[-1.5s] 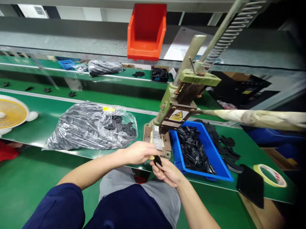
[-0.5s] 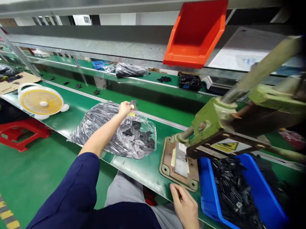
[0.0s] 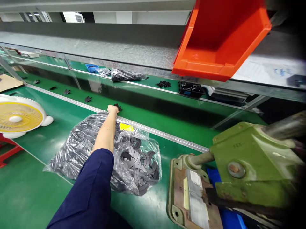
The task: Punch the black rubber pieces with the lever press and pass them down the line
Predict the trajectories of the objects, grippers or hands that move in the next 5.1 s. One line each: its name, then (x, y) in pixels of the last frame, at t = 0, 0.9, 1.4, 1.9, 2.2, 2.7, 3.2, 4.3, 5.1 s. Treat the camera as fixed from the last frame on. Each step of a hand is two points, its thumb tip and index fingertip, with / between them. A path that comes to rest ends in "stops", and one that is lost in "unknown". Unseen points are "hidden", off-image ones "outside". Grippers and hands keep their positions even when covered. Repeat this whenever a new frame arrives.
black curved rubber assembly: (137, 130) (154, 148) stops
small black plastic clip: hidden hidden outside outside outside outside outside outside (197, 194)

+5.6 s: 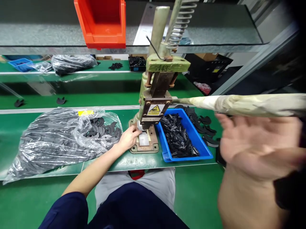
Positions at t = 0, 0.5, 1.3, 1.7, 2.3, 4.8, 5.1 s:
cloth-wrapped press lever: (244, 104) (188, 133) (184, 135) (184, 135) (185, 136) (188, 136) (185, 135)
black curved rubber piece: hidden hidden hidden (116, 131) (124, 130) (138, 128) (136, 134)
left hand: (136, 134)/(142, 133) (135, 136)/(141, 134) (111, 130)/(114, 127) (114, 132)/(116, 130) (126, 132)/(124, 128) (139, 134)/(136, 131) (138, 131)/(135, 132)

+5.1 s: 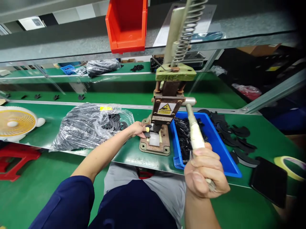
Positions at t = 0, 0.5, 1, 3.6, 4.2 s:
cloth-wrapped press lever: (197, 138) (201, 139) (200, 139) hidden (247, 102)
black curved rubber piece: (147, 132) (147, 130) (147, 130) (149, 131) (140, 137)
black curved rubber piece: hidden (128, 130) (130, 127) (150, 125) (138, 135)
left hand: (150, 131)/(147, 130) (127, 133)/(128, 130) (130, 129)/(131, 128) (152, 131)/(149, 126) (146, 137)/(143, 132)

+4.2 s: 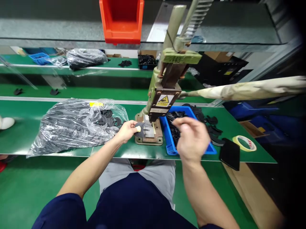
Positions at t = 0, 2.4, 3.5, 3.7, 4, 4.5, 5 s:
black curved rubber piece: (140, 130) (88, 91) stops
black curved rubber piece: (140, 127) (88, 91) stops
small black plastic clip: hidden hidden (183, 132) (193, 129) (173, 142) (159, 152) (156, 153)
left hand: (144, 129)/(140, 126) (94, 89)/(92, 86) (146, 130)/(143, 127) (152, 135)/(151, 133) (165, 148)/(169, 145) (155, 151)/(155, 151) (152, 152)/(153, 152)
right hand: (181, 123)/(185, 117) (147, 149)/(144, 146) (181, 129)/(182, 128) (192, 127)/(193, 126) (177, 142)/(177, 138) (161, 154)/(161, 152) (158, 155)/(158, 154)

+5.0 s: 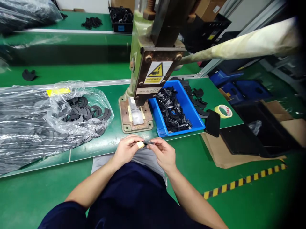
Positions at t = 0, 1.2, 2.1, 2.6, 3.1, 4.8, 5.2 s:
cloth-wrapped press lever: (244, 43) (244, 43) (244, 43) (197, 104) (187, 105) stops
small black plastic clip: (147, 143) (143, 138) (134, 108) (132, 110) hidden hidden hidden
left hand: (143, 143)/(144, 142) (137, 137)/(143, 138) (126, 113)/(135, 111) (126, 114)/(135, 112) (104, 116)/(103, 115) (101, 117)/(99, 112) (102, 116)/(104, 112)
right hand: (149, 145)/(150, 143) (145, 134)/(143, 138) (251, 114)/(230, 100) (240, 152)/(214, 147) (200, 142)/(193, 146) (192, 142)/(193, 146) (194, 141)/(196, 147)

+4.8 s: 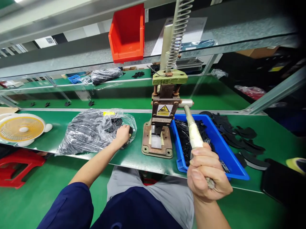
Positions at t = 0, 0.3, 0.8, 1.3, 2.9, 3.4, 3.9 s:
cloth-wrapped press lever: (196, 137) (198, 138) (201, 138) (200, 139) (193, 138) (189, 138) hidden
black curved rubber piece: (131, 130) (130, 130) (130, 131) (132, 132) (151, 134) stops
left hand: (129, 133)/(129, 129) (130, 133)/(132, 131) (126, 132)/(126, 131) (128, 136)/(128, 133) (152, 134)/(148, 132) (153, 134)/(148, 130) (155, 134)/(150, 132)

